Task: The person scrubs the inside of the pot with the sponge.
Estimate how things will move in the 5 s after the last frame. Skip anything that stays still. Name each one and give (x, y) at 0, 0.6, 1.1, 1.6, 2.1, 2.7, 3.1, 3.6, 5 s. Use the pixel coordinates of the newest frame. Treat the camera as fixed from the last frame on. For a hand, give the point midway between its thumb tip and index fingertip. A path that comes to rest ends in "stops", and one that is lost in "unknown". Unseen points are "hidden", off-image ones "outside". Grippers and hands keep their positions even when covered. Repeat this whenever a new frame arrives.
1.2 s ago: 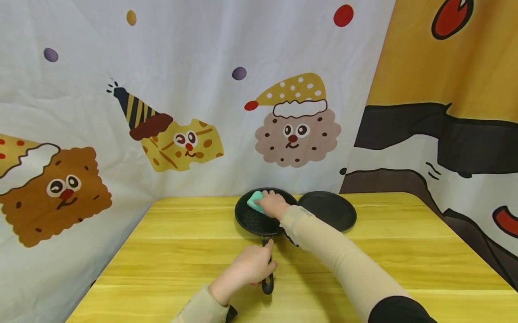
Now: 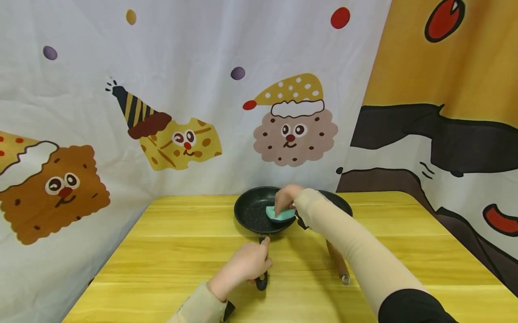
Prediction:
turquoise sponge: (280, 214) (269, 223) (256, 222) (247, 217) (248, 212) (254, 213) (254, 213) (259, 206) (270, 221)
right hand: (280, 214) (264, 223) (253, 220) (245, 215) (244, 212) (250, 215) (251, 216) (257, 209) (268, 226)

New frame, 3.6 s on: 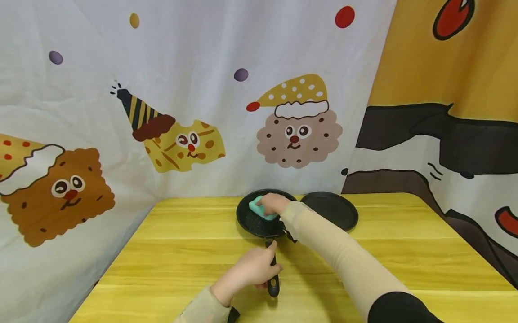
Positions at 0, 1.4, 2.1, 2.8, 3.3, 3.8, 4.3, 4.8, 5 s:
turquoise sponge: (263, 208) (274, 223) (261, 225) (257, 212) (265, 207) (275, 211) (275, 220) (265, 226) (263, 225)
right hand: (261, 210) (272, 228) (259, 231) (255, 215) (264, 210) (272, 214) (273, 224) (265, 232) (260, 232)

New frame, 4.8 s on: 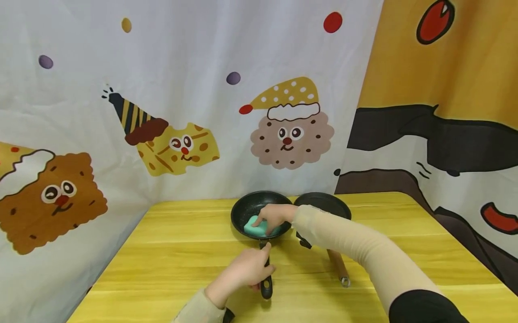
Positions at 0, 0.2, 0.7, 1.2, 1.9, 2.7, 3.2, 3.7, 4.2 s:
turquoise sponge: (260, 227) (257, 227) (248, 222) (250, 215) (258, 214) (294, 189) (329, 187) (360, 196) (368, 203)
right hand: (259, 233) (255, 233) (243, 226) (247, 218) (255, 215) (292, 189) (327, 187) (359, 194) (367, 202)

